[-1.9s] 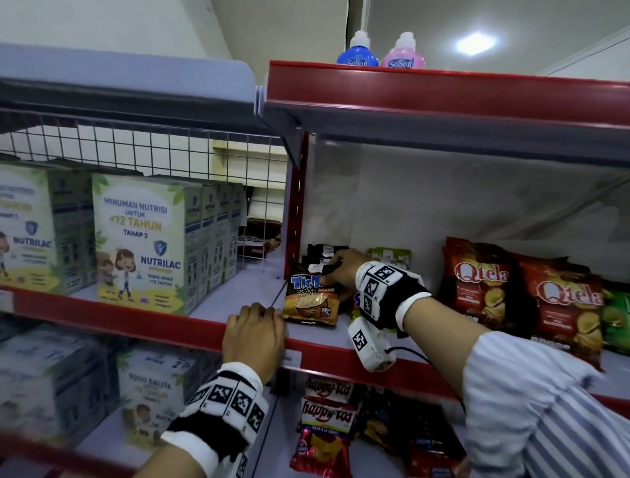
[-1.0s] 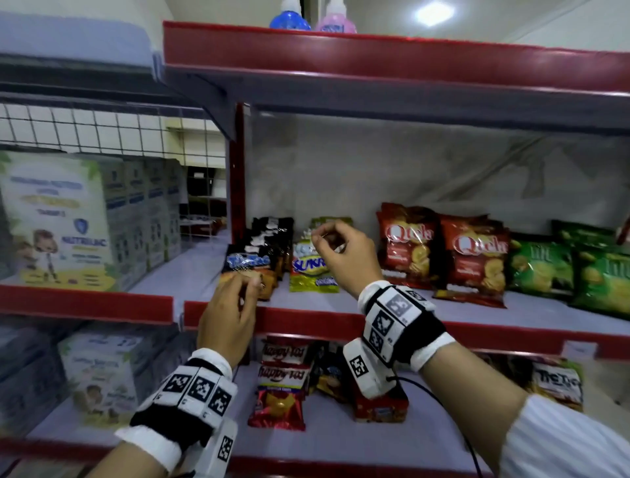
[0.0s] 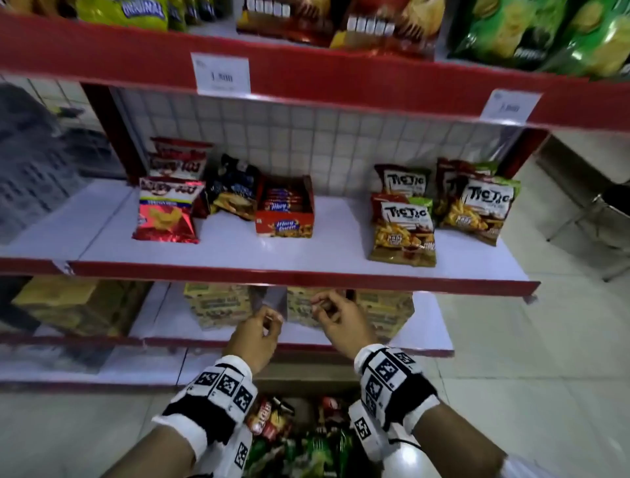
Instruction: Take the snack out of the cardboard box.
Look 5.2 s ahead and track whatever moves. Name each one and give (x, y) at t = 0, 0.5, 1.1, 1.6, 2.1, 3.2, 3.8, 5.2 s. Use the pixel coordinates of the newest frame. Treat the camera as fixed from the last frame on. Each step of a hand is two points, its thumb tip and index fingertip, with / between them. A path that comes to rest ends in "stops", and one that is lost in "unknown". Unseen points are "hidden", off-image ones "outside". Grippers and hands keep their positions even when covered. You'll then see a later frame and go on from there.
red Qtela chip bag: (268, 419) (268, 419) (268, 419) (260, 425) (281, 398) (278, 398) (278, 402) (240, 380)
black and orange TicTac packet: hidden hidden hidden hidden hidden (336, 419) (301, 418) (260, 385)
black and orange TicTac packet: hidden hidden hidden hidden (275, 445) (275, 445) (275, 445) (278, 414)
left hand: (277, 317)/(280, 322) (256, 378)/(259, 378) (259, 372)/(258, 386) (260, 376)/(258, 386) (267, 398)/(278, 387) (272, 388)/(273, 373) (290, 414)/(291, 388) (253, 393)/(255, 373)
right hand: (315, 309)/(310, 303) (290, 382)/(285, 378) (274, 411)/(278, 403) (262, 427)/(264, 410) (285, 386)/(288, 374) (336, 413)/(330, 405) (293, 404)/(302, 389) (288, 414)/(291, 404)

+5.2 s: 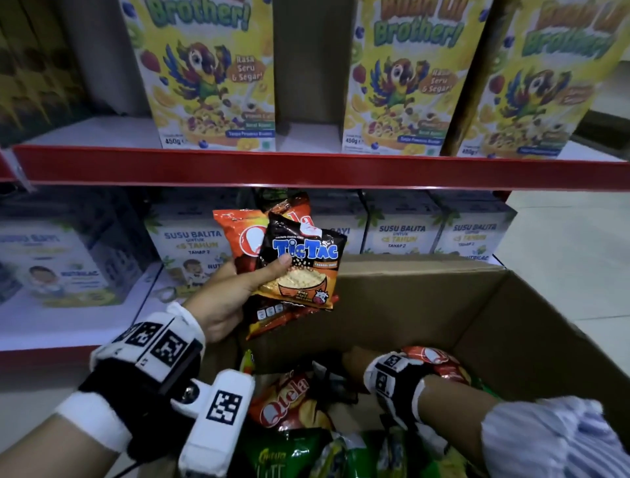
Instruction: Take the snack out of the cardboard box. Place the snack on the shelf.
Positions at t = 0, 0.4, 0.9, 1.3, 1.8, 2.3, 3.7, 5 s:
red Qtela chip bag: (254, 246) (253, 245) (308, 272) (290, 230) (277, 209) (265, 164) hidden hidden
black and orange TicTac packet: (300, 262) (303, 263) (294, 214) (322, 216) (332, 208) (320, 163) hidden hidden
black and orange TicTac packet: (330, 379) (363, 308) (374, 196) (400, 213) (430, 210) (417, 162) hidden hidden
left hand: (290, 263)/(285, 252) (296, 254)/(284, 237) (306, 199)/(327, 223) (341, 204)/(323, 197) (349, 210)/(304, 181) (357, 181)/(302, 135) unknown
right hand: (349, 378)/(348, 363) (372, 296)/(381, 294) (396, 249)/(362, 207) (389, 226)/(413, 167) (409, 225)/(409, 191) (409, 142)/(401, 129) unknown

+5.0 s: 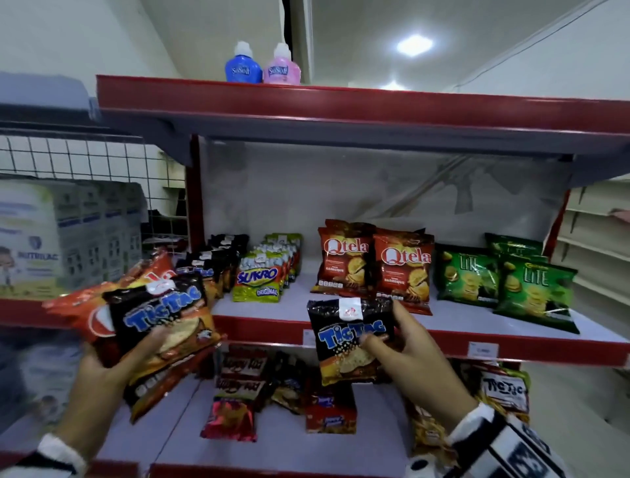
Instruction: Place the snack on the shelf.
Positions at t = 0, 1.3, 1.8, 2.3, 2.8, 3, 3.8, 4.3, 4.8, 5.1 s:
red Qtela chip bag: (103, 325) (93, 266) (70, 252) (101, 257) (90, 255) (85, 256) (300, 258) (356, 248) (343, 271) (351, 273)
black and orange TicTac packet: (162, 323) (119, 249) (122, 251) (196, 285) (192, 287) (188, 291) (183, 291) stops
black and orange TicTac packet: (351, 338) (197, 290) (193, 269) stops
left hand: (155, 338)/(147, 309) (101, 251)/(105, 240) (95, 263)/(107, 239) (100, 252)/(103, 242) (90, 252)/(85, 240) (89, 254)/(86, 243) (299, 277)/(297, 244) (358, 262)/(343, 236) (340, 276)/(321, 260) (347, 276)/(315, 259)
right hand: (356, 334)/(359, 311) (199, 286)/(227, 275) (120, 257)/(158, 224) (196, 286)/(221, 274) (189, 291)/(216, 279) (187, 290)/(219, 280) (322, 264)/(335, 245) (436, 297)/(440, 282) (439, 304)/(441, 281) (427, 307)/(434, 285)

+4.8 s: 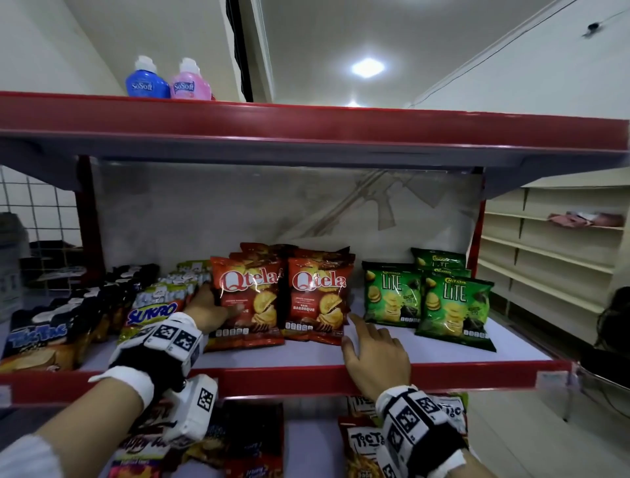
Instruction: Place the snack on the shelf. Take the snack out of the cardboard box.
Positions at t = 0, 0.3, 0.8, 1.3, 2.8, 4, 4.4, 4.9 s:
red Qtela chip bag: (246, 302) (259, 302) (265, 293) (262, 299) (248, 307) hidden hidden hidden
left hand: (243, 308)/(227, 289) (253, 307)/(222, 288) (282, 290)/(232, 282) (252, 308)/(214, 279) outside outside outside outside
right hand: (346, 333)/(351, 305) (334, 338)/(347, 309) (332, 330)/(346, 299) (344, 320)/(353, 298) outside outside outside outside

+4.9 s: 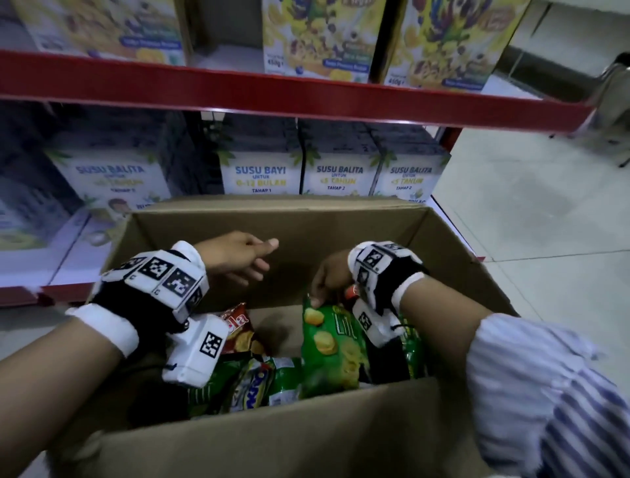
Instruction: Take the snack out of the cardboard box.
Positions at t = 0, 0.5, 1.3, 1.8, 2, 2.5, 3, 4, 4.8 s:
green Chitato Lite bag: (333, 349) (284, 280) (220, 186) (191, 142) (212, 154) (93, 91) (165, 88) (90, 73) outside
green Chitato Lite bag: (411, 350) (411, 350) (364, 317) (299, 146) (313, 32) (174, 88) (244, 156) (235, 83) (79, 194)
left hand: (278, 236)/(272, 248) (279, 283)/(275, 256) (215, 196)/(211, 184) (217, 145)/(223, 124) (207, 133)/(217, 133) (160, 96)/(203, 114) (228, 152)/(215, 104) (196, 115)/(184, 65) (74, 191)/(89, 164)
right hand: (312, 299)/(315, 298) (306, 224)/(311, 228) (370, 269)/(359, 272) (349, 75)/(345, 92) outside (259, 194)/(253, 185) (293, 136)/(295, 49) (297, 111)/(289, 87) (221, 357)/(221, 329)

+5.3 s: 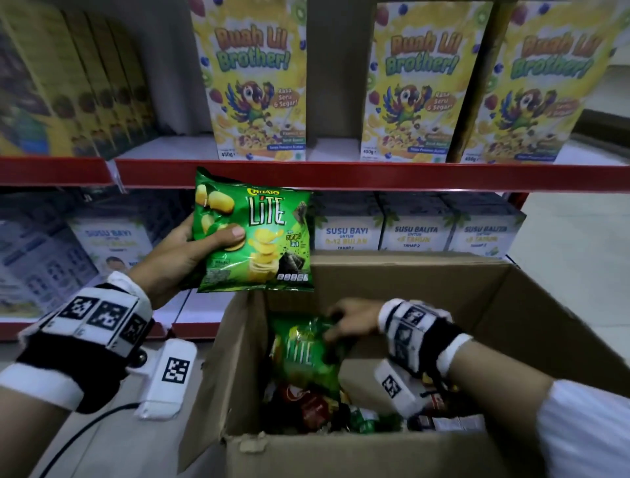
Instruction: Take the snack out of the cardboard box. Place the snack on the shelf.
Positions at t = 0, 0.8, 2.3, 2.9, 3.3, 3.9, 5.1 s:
green Chitato Lite bag: (203, 217) (271, 196) (280, 158) outside hidden hidden hidden
green Chitato Lite bag: (256, 235) (314, 208) (328, 166) outside hidden hidden hidden
green Chitato Lite bag: (306, 353) (407, 203) (405, 157) outside hidden hidden hidden
left hand: (236, 232)/(238, 207) (315, 197)/(308, 184) (339, 166)/(296, 159) outside unknown
right hand: (320, 346)/(312, 325) (421, 147)/(411, 147) (410, 168)/(414, 155) outside unknown

